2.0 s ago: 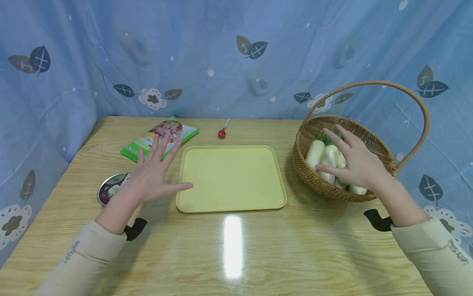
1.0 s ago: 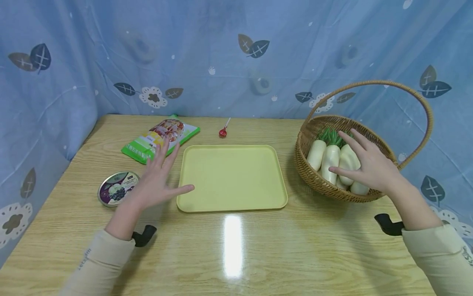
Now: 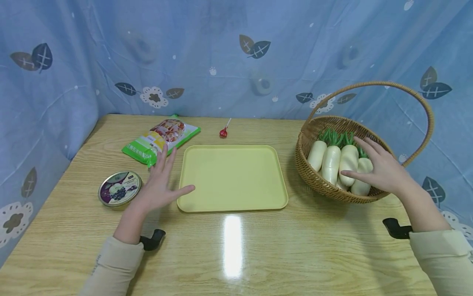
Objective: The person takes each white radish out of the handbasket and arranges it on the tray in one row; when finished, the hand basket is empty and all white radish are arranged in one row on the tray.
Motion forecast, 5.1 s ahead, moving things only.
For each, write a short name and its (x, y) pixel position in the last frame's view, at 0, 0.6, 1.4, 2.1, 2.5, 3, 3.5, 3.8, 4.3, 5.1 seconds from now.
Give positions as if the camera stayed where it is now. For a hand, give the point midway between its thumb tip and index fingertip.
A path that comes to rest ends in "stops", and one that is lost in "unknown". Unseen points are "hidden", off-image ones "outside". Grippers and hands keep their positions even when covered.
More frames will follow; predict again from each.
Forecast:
white radish with green leaves: (363, 178) (363, 178) (363, 178) (363, 178) (363, 178) (363, 178) (363, 178) (361, 176) (360, 174) (358, 168)
left hand: (183, 167) (184, 169) (187, 171) (192, 177) (194, 183) (196, 187) stops
right hand: (353, 154) (355, 159) (356, 160) (355, 162) (357, 161) (357, 163) (357, 163) (357, 164) (358, 164) (363, 157)

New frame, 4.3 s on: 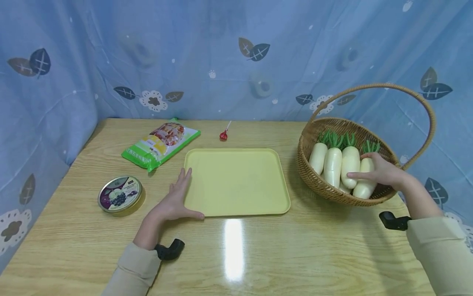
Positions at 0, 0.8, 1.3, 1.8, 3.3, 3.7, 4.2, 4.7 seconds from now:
white radish with green leaves: (367, 179) (369, 173) (370, 167) (362, 167) (322, 172) (307, 176) (293, 175) (280, 176)
right hand: (359, 166) (365, 158) (368, 149) (361, 147) (319, 151) (303, 154) (288, 155) (273, 156)

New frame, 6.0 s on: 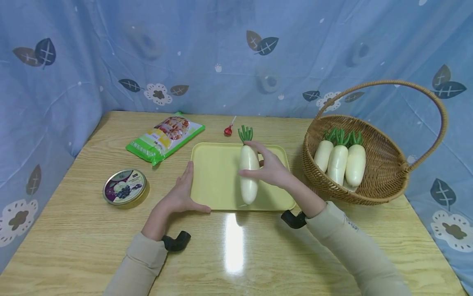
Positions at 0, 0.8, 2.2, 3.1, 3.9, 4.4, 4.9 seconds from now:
white radish with green leaves: (249, 173) (232, 176) (214, 178) (204, 179) stops
right hand: (243, 157) (226, 161) (208, 164) (195, 166) stops

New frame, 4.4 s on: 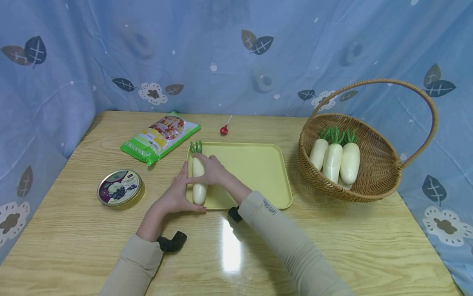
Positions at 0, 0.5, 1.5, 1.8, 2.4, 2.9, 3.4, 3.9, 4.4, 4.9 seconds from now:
right hand: (190, 167) (190, 166) (210, 162) (221, 161) (242, 157) (258, 156) (271, 158) (287, 160) (310, 153) (332, 150)

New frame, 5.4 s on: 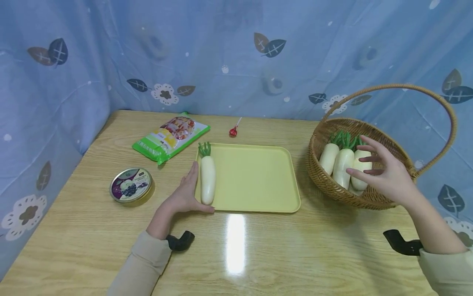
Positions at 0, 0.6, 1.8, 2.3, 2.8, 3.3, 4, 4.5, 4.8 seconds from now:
right hand: (358, 153) (366, 153) (367, 153) (365, 155) (364, 156) (367, 156) (373, 151) (372, 149) (369, 151)

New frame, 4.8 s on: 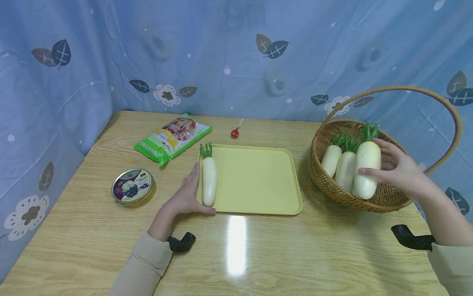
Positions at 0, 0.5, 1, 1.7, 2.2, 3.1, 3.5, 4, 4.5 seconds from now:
white radish with green leaves: (367, 170) (358, 175) (346, 179) (327, 182) (305, 186) (268, 187) (258, 186) (249, 184) (237, 182)
right hand: (372, 153) (362, 158) (350, 162) (328, 165) (303, 169) (265, 175) (255, 173) (245, 173) (235, 171)

